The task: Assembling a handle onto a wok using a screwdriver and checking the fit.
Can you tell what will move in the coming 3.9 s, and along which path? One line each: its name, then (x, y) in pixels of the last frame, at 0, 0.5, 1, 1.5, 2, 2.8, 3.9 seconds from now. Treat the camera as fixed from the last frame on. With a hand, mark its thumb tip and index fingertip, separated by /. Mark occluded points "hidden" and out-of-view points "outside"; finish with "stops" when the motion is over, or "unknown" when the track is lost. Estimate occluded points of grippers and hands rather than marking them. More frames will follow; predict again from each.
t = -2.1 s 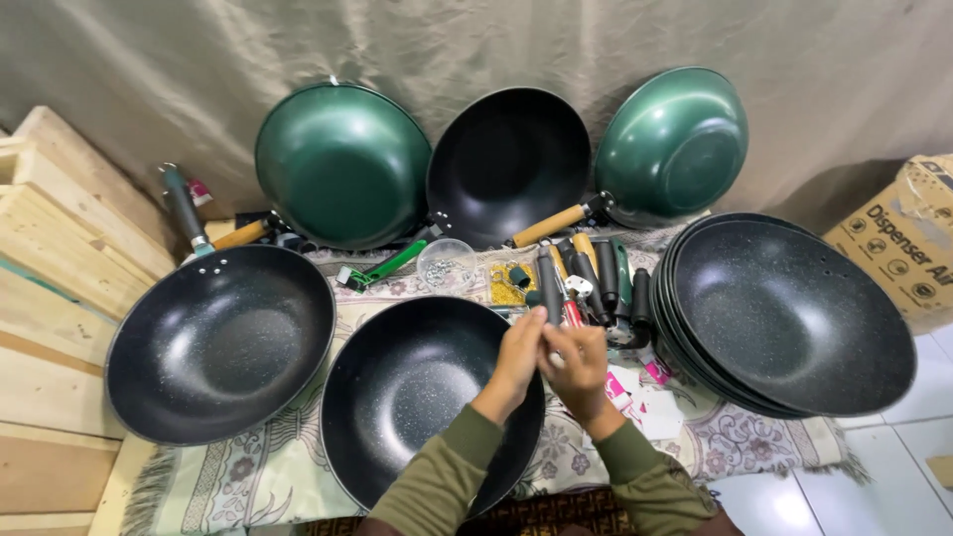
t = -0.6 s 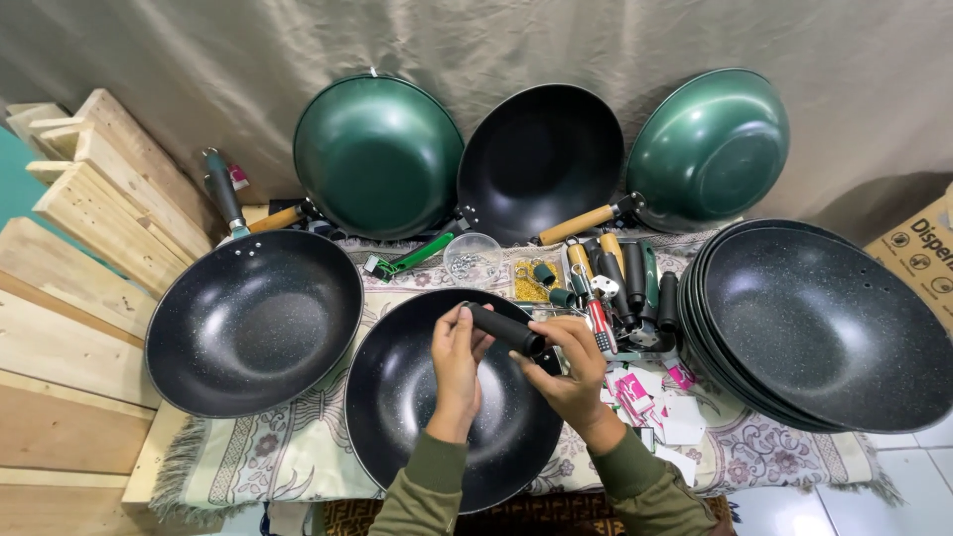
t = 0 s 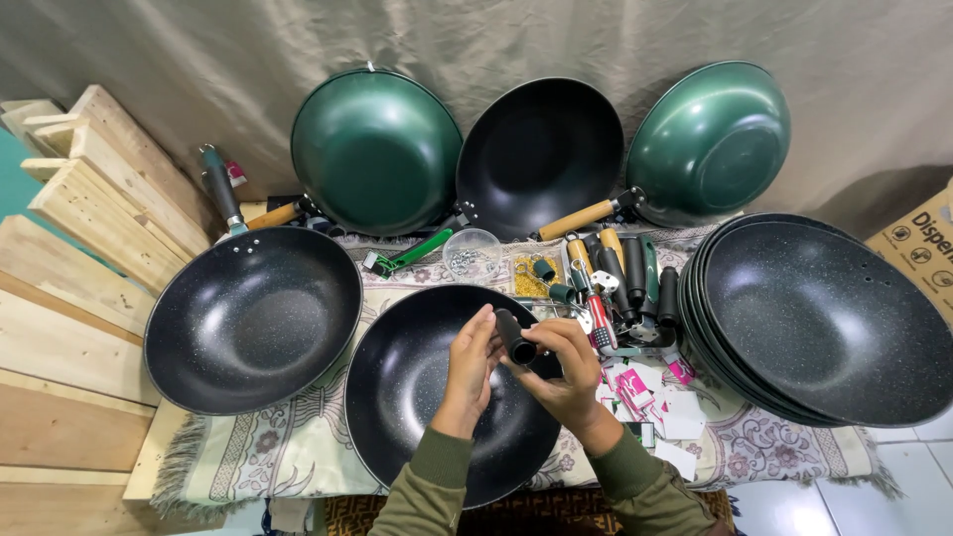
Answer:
black speckled wok: (447, 396) (447, 396) (447, 396) (447, 396) (452, 396) (439, 432) (440, 434)
black cylindrical handle grip: (514, 337) (536, 320) (553, 311) (611, 291) (617, 302) (576, 300) (569, 299)
left hand: (490, 318)/(489, 307) (498, 321)/(505, 315) (509, 322)/(530, 321) (551, 333)/(556, 312) (539, 339)/(539, 316) (539, 342)/(521, 326) (541, 338)/(523, 332)
right hand: (507, 346)/(525, 329) (527, 326)/(555, 295) (578, 292)/(571, 286) (633, 277)/(636, 278) (637, 285)/(659, 283) (583, 282)/(617, 265) (581, 284)/(605, 269)

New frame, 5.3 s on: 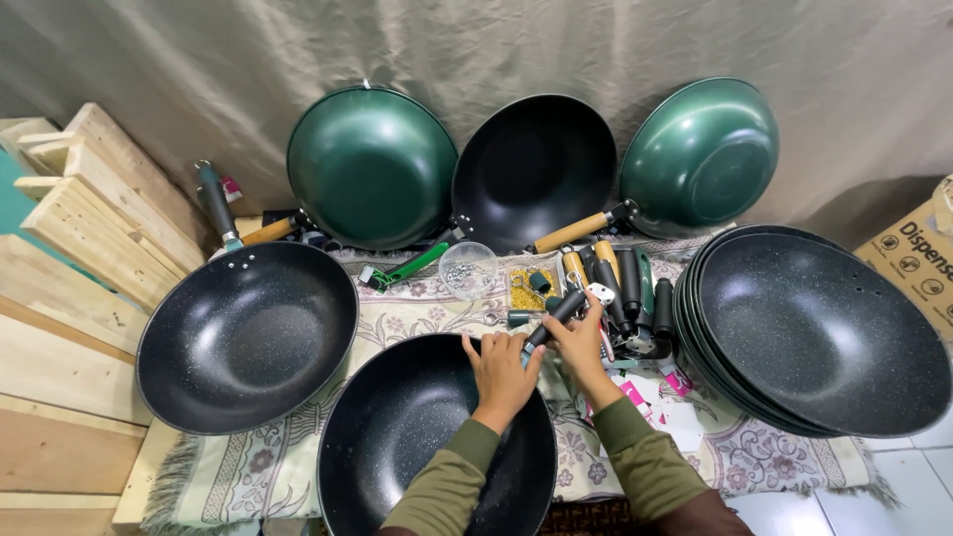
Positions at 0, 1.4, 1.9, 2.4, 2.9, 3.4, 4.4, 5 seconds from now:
black speckled wok: (436, 450) (440, 442) (440, 442) (440, 442) (440, 442) (440, 442) (431, 448) (425, 476)
black cylindrical handle grip: (557, 317) (557, 309) (557, 309) (557, 309) (557, 309) (557, 311) (558, 315) (530, 326)
green end cap with eye bolt: (517, 319) hidden (488, 300) (476, 277) (523, 283) (568, 301) (643, 271) (623, 270)
left hand: (543, 347)/(525, 338) (499, 309)/(500, 303) (466, 304)/(473, 291) (499, 288)/(504, 293) (525, 299)/(528, 309) (562, 319)/(560, 327) (554, 336)/(532, 333) (532, 345)/(511, 355)
right hand: (545, 318)/(589, 290) (519, 302)/(519, 304) (506, 298)/(494, 294) (493, 295)/(495, 273) (559, 278)/(548, 270) (586, 273)/(571, 262) (670, 252)/(680, 248) (645, 252)/(659, 249)

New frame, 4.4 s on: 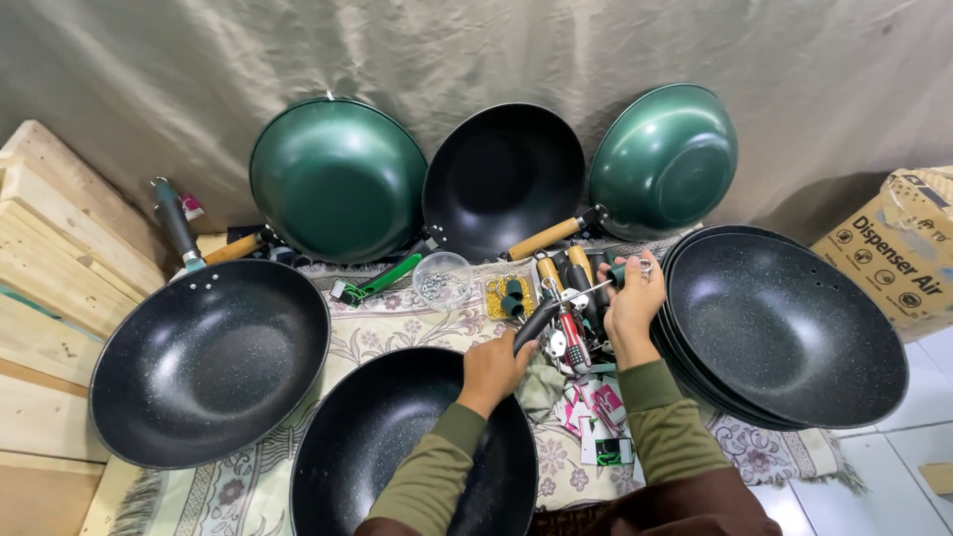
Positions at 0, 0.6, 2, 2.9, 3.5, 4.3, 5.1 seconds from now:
black speckled wok: (412, 465) (407, 494) (400, 502) stops
black cylindrical handle grip: (535, 323) (507, 336) (508, 341) stops
green end cap with eye bolt: (616, 275) (598, 275) (527, 310) (531, 313) stops
left hand: (533, 344)/(511, 342) (511, 354)/(491, 365) (509, 364)/(485, 375) stops
right hand: (642, 256)/(652, 251) (619, 256)/(631, 253) (533, 291)/(539, 273) (524, 294)/(526, 293) (564, 289)/(523, 275) (566, 291)/(525, 278) (548, 288)/(527, 277)

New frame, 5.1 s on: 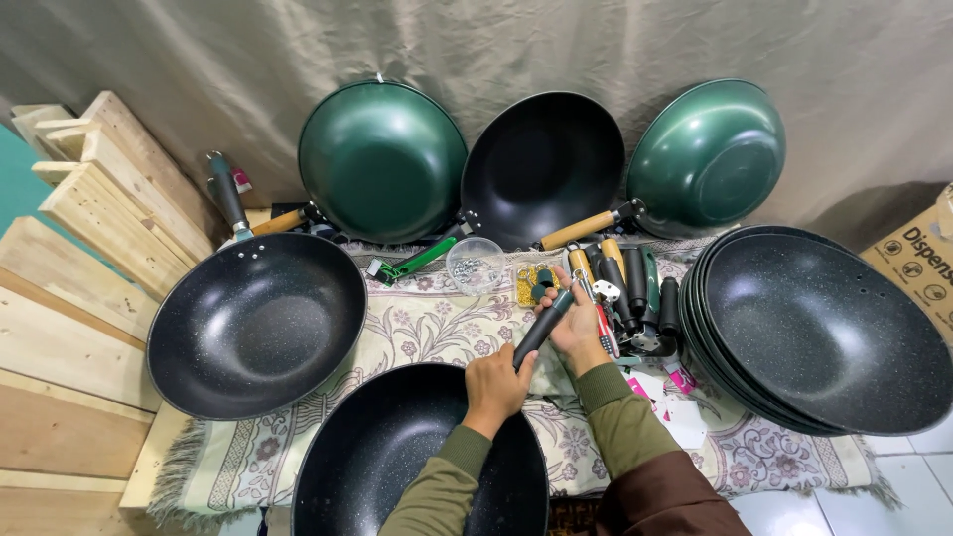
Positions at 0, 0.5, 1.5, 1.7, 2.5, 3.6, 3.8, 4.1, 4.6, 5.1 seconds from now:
right hand: (579, 279)/(559, 267) (576, 275)/(560, 265) (586, 277)/(556, 265) (581, 277)/(557, 266) (600, 273)/(555, 265) (581, 275)/(556, 264) (594, 279)/(555, 265) (582, 276)/(554, 265) stops

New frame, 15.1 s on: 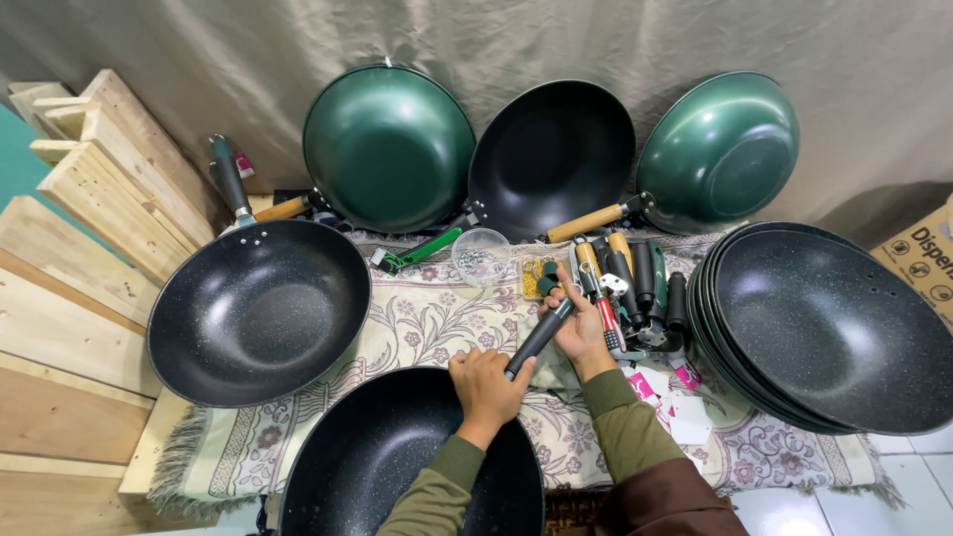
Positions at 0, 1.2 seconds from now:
right hand: (576, 283)/(560, 267) (594, 277)/(563, 270)

